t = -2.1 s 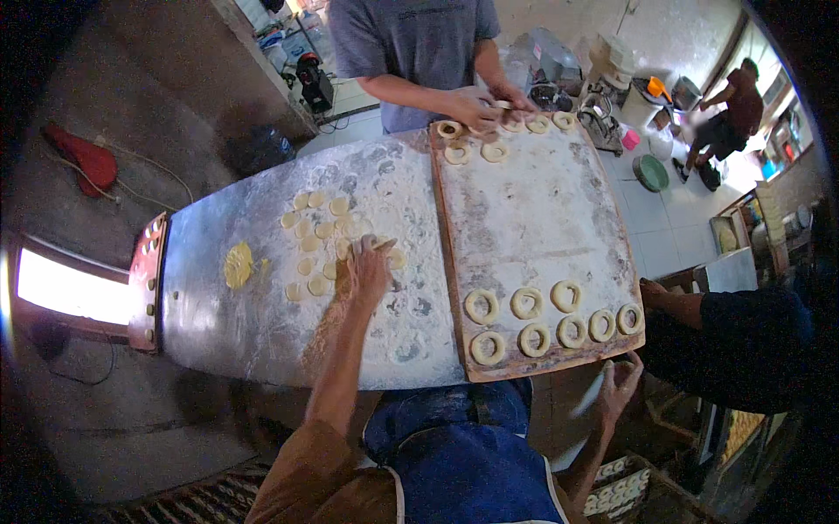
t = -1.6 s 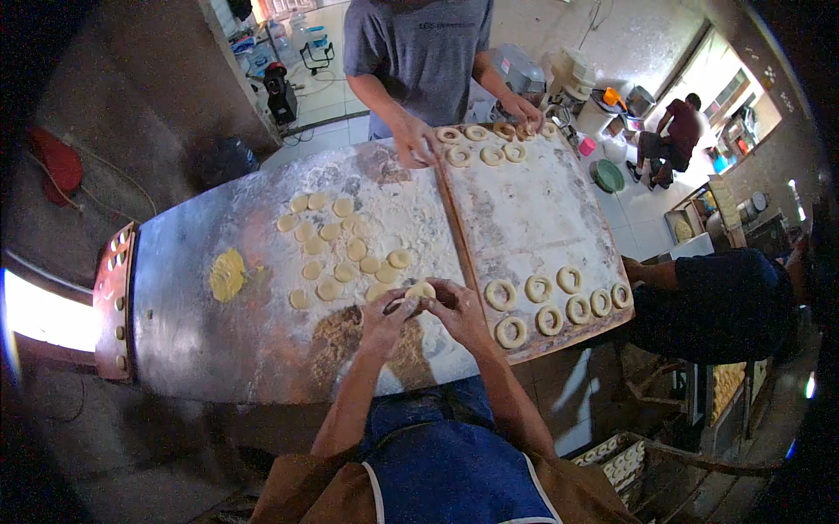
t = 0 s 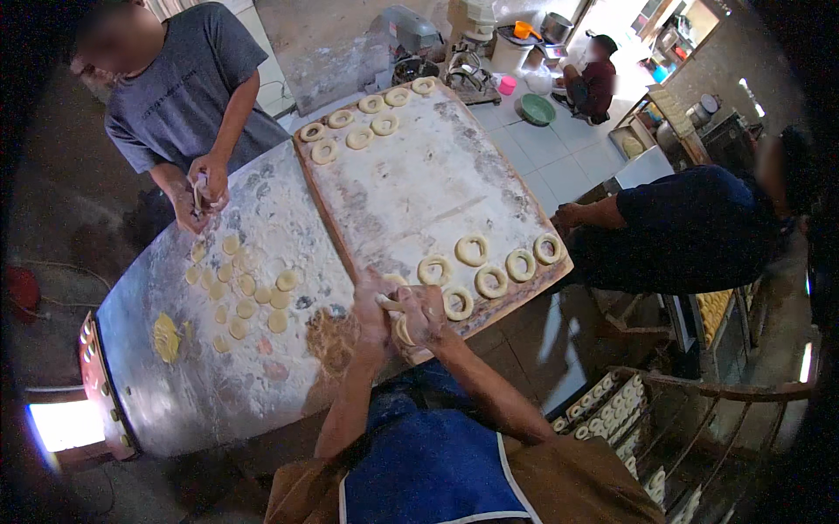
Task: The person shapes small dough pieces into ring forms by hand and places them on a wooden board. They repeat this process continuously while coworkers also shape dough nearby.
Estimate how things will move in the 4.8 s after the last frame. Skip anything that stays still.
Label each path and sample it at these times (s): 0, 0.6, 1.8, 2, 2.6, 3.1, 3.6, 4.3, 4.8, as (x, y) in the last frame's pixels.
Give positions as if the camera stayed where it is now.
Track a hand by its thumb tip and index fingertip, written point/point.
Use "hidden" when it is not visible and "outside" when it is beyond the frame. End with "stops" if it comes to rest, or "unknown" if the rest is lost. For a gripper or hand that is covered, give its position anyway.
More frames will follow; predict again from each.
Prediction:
pale dough piece: (389, 303) (482, 273) (499, 230) stops
pale dough piece: (286, 280) (286, 280) (286, 284) (286, 284) (281, 330) (270, 339) (324, 318) (430, 281) (506, 250)
left hand: (371, 280)/(377, 279) (467, 254)/(462, 266) (328, 256)/(320, 243) (282, 281)/(271, 270) (285, 331)/(286, 323) (263, 343)/(263, 324) (308, 298)/(318, 300) (401, 263)/(406, 257) (496, 228)/(495, 238)
right hand: (394, 295)/(392, 304) (487, 265)/(485, 282) (519, 249)/(526, 230) (460, 275)/(462, 254) (289, 331)/(289, 309) (286, 308)/(291, 326) (324, 300)/(332, 318) (435, 275)/(434, 287) (515, 249)/(511, 257)

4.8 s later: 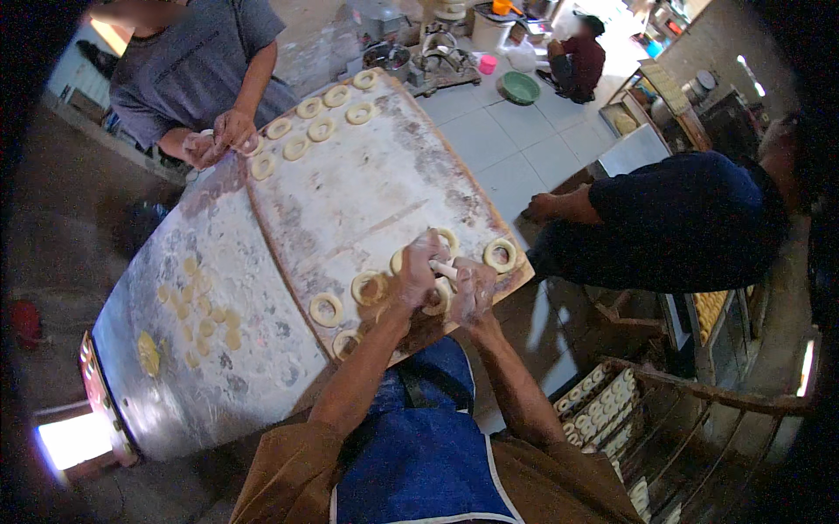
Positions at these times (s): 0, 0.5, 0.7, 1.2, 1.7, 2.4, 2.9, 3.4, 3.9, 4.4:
pale dough piece: (443, 269) (474, 218) stops
pale dough piece: (232, 318) (232, 318) (232, 318) (232, 318) (231, 320) (228, 351) (261, 344) (314, 322) (331, 318) (347, 301)
left hand: (434, 243)/(437, 251) (447, 205)/(443, 194) (353, 245)/(353, 229) (236, 349)/(231, 341) (228, 327)/(226, 317) (231, 356)/(217, 344) (242, 344)/(241, 329) (280, 306)/(303, 308) (307, 300)/(318, 291) (317, 293)/(331, 286)
right hand: (450, 269)/(449, 277) (489, 233)/(511, 211) (469, 240)/(487, 214) (435, 242)/(447, 215) (263, 338)/(261, 313) (232, 363)/(223, 331) (262, 319)/(270, 332) (306, 297)/(320, 319) (315, 308)/(335, 319) (331, 297)/(345, 314)

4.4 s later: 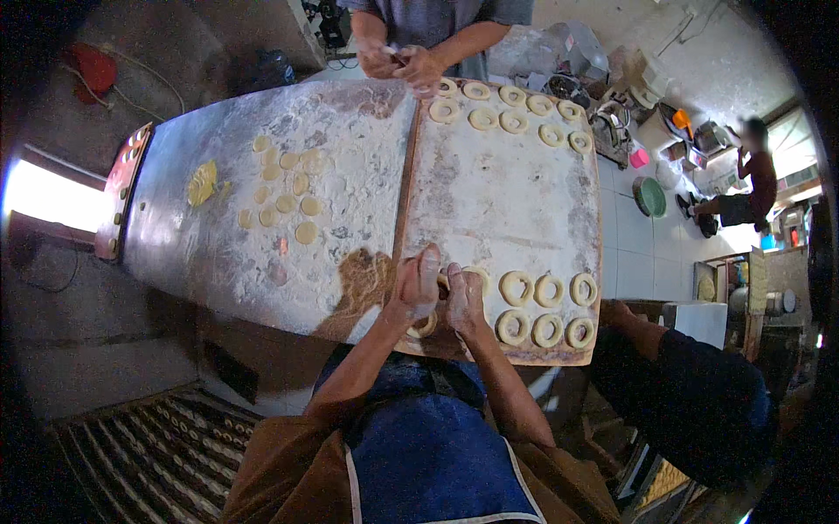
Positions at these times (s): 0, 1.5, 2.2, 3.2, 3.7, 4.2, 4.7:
pale dough piece: (443, 279) (425, 222) stops
pale dough piece: (305, 232) (318, 240) (311, 261) (413, 280) (460, 279) (478, 230) (478, 230)
left hand: (419, 251)/(430, 253) (318, 245)/(317, 231) (306, 269)/(307, 242) (397, 236)/(409, 243) (440, 242)/(450, 249) (440, 227)/(442, 209) (266, 227)/(255, 220)
right hand: (444, 269)/(440, 290) (351, 262)/(363, 244) (315, 278)/(322, 241) (425, 268)/(413, 274) (475, 271)/(464, 287) (489, 254)/(499, 238) (419, 257)/(425, 235)

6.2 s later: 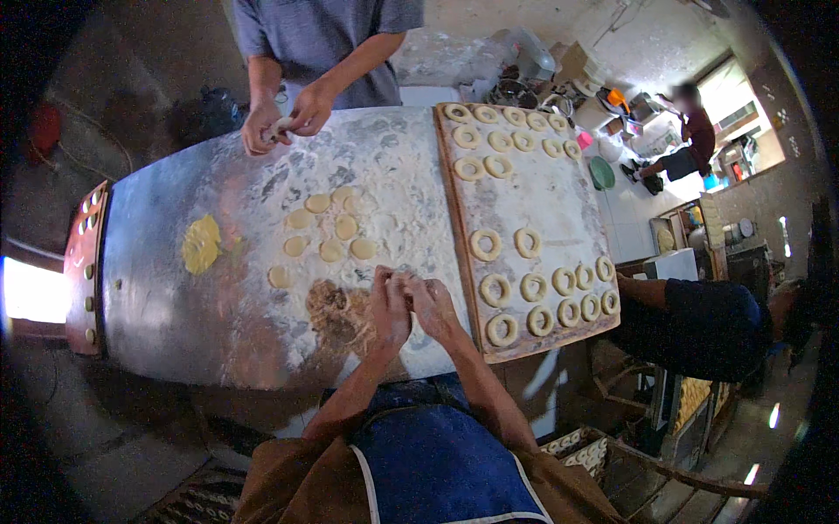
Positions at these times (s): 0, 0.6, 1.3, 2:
pale dough piece: (404, 286) (466, 289) (541, 275) (545, 239)
left hand: (390, 275)/(393, 275) (439, 263)/(451, 265) (531, 250)/(533, 255) (529, 220)/(527, 211)
right hand: (418, 272)/(406, 300) (484, 276)/(474, 293) (549, 272)/(543, 282) (562, 254)/(571, 234)

